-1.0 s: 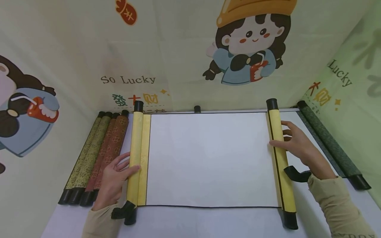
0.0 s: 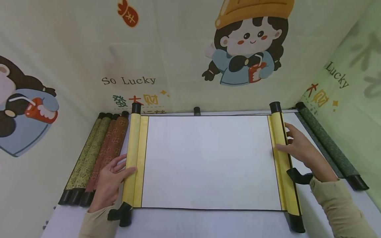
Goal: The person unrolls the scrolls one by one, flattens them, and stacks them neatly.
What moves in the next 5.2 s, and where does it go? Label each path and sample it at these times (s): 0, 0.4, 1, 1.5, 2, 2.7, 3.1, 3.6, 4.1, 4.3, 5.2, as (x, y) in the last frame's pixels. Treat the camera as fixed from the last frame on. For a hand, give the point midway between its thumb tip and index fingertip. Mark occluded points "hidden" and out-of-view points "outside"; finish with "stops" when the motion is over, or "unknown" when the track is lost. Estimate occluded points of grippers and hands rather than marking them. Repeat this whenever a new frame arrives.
yellow scroll: (210, 162) (210, 163) (212, 162) (214, 160) (219, 158) (231, 158) (239, 156) (246, 153) (251, 150) (254, 151) (257, 156)
left hand: (129, 162) (128, 162) (129, 162) (132, 161) (136, 158) (150, 156) (159, 153) (169, 150) (176, 147) (179, 147) (188, 152)
right hand: (280, 134) (284, 135) (284, 132) (287, 129) (293, 127) (307, 128) (314, 126) (318, 121) (320, 118) (322, 119) (321, 127)

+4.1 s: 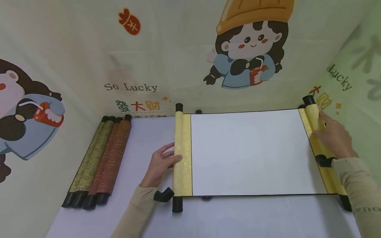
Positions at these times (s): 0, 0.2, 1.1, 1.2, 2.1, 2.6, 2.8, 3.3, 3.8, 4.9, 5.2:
yellow scroll: (254, 153) (256, 154) (260, 159) stops
left hand: (178, 151) (182, 151) (190, 155) (191, 156) (191, 158) (185, 156) (183, 156) (176, 157) (168, 158) (145, 157) (138, 157)
right hand: (323, 121) (325, 121) (324, 129) (324, 130) (317, 136) (313, 130) (303, 129) (278, 126) (257, 127) (211, 128) (200, 130)

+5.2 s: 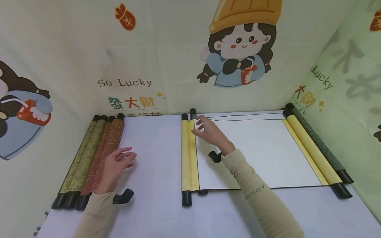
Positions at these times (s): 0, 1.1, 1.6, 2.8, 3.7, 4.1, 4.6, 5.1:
dark red patterned scroll: (102, 159) (102, 159) (102, 159) (102, 159) (107, 155) (107, 155) (108, 156) (113, 157)
left hand: (131, 152) (106, 142) (98, 142) (97, 146) (100, 151) (99, 151) (100, 151) (105, 151)
right hand: (193, 126) (142, 139) (126, 145) (111, 155) (109, 156) (108, 156) (108, 157) (113, 155)

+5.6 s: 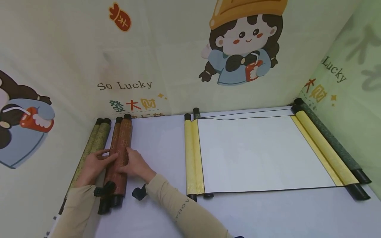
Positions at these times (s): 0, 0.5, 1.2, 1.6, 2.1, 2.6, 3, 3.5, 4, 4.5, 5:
dark red patterned scroll: (118, 161) (122, 157) (134, 155) (142, 155) (152, 154) (164, 156) (173, 154) (184, 155) (189, 156) (191, 156) (192, 155)
left hand: (111, 154) (114, 149) (125, 147) (133, 149) (143, 149) (156, 150) (166, 150) (178, 152) (183, 152) stops
right hand: (117, 160) (122, 155) (135, 154) (144, 155) (154, 157) (167, 158) (177, 157) (188, 158) (191, 158) (192, 159) (199, 155)

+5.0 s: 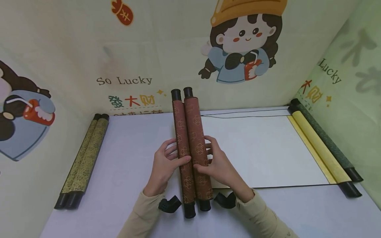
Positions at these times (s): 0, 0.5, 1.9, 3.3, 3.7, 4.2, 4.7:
dark red patterned scroll: (191, 151) (193, 150) (198, 150) (200, 150) (197, 150) (196, 153) (195, 155)
left hand: (183, 148) (182, 148) (176, 149) (173, 149) (169, 148) (165, 150) (164, 152)
right hand: (198, 151) (203, 149) (211, 146) (217, 142) (217, 140) (219, 140) (216, 143)

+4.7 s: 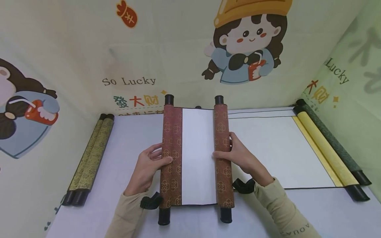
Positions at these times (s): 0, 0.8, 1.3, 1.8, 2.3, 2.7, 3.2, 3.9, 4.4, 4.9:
left hand: (167, 152) (166, 151) (161, 152) (157, 152) (152, 153) (152, 153) (148, 154) (146, 155) (145, 157) (143, 159)
right hand: (218, 144) (225, 143) (228, 143) (230, 138) (232, 137) (232, 138) (236, 137) (242, 132) (244, 135) (241, 139)

